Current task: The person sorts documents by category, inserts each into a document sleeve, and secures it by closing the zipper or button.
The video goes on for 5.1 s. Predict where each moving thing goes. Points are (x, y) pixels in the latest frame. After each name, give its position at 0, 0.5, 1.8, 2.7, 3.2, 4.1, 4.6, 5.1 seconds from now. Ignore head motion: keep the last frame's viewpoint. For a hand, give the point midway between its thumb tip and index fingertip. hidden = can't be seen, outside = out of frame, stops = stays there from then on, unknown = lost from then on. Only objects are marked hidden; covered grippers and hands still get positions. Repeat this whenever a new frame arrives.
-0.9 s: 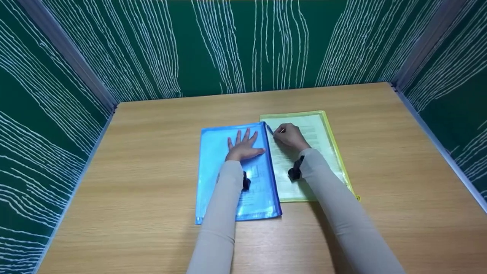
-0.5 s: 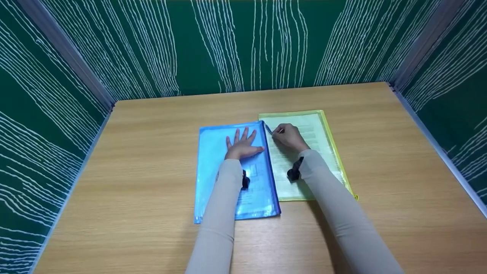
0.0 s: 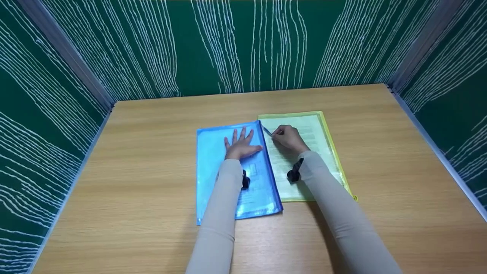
blue zippered document sleeve: (235, 170) (233, 169) (233, 167) (231, 165) (230, 165) (225, 160) stops
right hand: (282, 136) (283, 137) (284, 140) (285, 143) (285, 144) (286, 147) (287, 152) (291, 157)

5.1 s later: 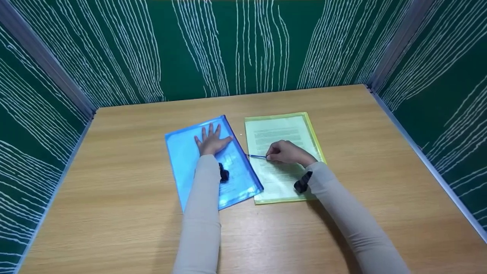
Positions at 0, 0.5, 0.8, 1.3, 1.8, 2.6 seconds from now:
blue zippered document sleeve: (210, 163) (208, 163) (207, 162) (203, 161) stops
right hand: (278, 158) (280, 163) (281, 167) (285, 172) (290, 177) (289, 176)

